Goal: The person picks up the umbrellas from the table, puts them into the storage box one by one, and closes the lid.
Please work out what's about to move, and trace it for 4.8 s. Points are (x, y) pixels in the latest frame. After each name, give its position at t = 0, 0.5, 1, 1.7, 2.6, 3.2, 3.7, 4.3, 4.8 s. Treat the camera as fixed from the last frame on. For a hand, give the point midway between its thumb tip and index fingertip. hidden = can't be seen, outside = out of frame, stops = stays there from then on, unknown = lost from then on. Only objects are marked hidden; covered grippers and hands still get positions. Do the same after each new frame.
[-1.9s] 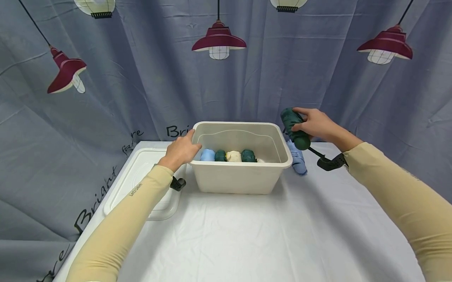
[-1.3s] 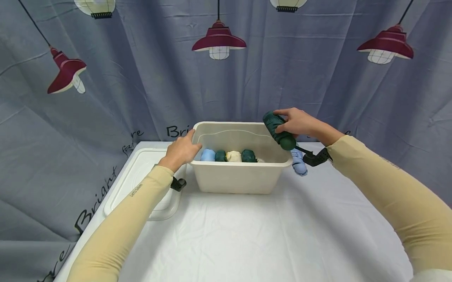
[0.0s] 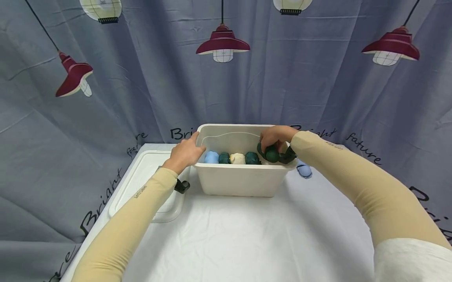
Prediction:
dark green folded umbrella: (269, 151) (269, 158) (269, 159) stops
right hand: (268, 151) (270, 158) (268, 163) (267, 159) (260, 129) (279, 116) (292, 116) (298, 123) (303, 133)

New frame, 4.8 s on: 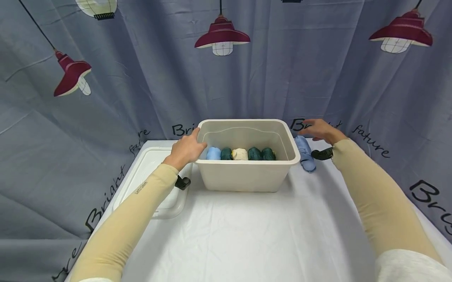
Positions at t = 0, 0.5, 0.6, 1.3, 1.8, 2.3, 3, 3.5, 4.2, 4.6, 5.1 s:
light blue folded umbrella: (305, 154) (305, 154) (305, 154) (306, 152) (306, 151) (305, 151) (306, 144) (303, 133) (299, 124) (292, 122) (281, 126)
right hand: (307, 128) (311, 136) (311, 137) (310, 144) (311, 145) (312, 145) (312, 134) (309, 124) (303, 114) (296, 111) (282, 115)

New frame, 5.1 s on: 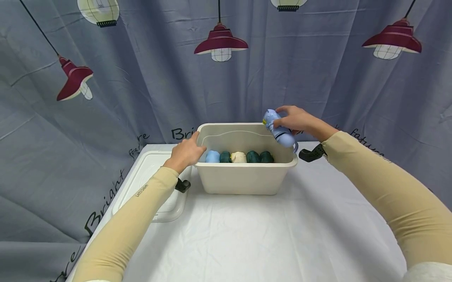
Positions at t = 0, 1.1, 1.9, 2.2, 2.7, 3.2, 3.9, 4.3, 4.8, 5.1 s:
light blue folded umbrella: (278, 128) (257, 146) (249, 151) (248, 154) stops
right hand: (280, 118) (256, 138) (251, 150) (250, 152) (248, 156) (250, 153) (258, 143) (269, 140) (282, 141) (286, 143)

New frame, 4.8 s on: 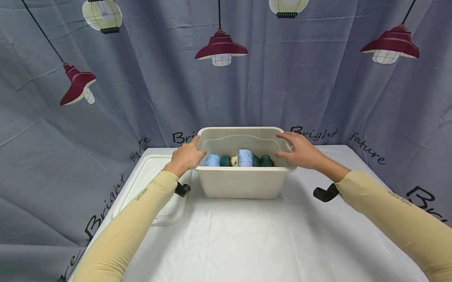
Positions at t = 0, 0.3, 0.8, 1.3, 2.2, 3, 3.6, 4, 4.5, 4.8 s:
white box lid with gray handle: (150, 188) (150, 188) (150, 188) (150, 188) (150, 188) (150, 188) (150, 188) (150, 188) (163, 185) (163, 185)
left hand: (208, 142) (208, 142) (208, 142) (201, 140) (171, 155) (161, 169) (162, 176) (167, 176) stops
right hand: (282, 144) (286, 146) (289, 150) stops

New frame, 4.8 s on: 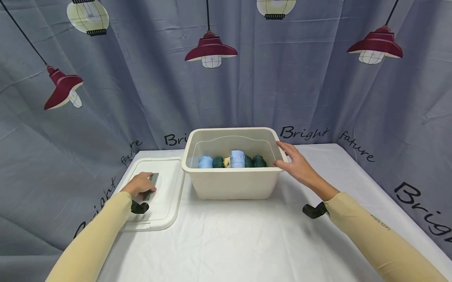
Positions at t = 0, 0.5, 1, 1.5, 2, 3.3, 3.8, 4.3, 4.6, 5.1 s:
white box lid with gray handle: (150, 187) (148, 178) (146, 161) (149, 149) (160, 139) (201, 141) (214, 146) (225, 146) (231, 145) (235, 145)
left hand: (158, 182) (155, 172) (154, 154) (156, 141) (168, 131) (208, 135) (219, 140) (229, 139) (234, 139) (220, 138)

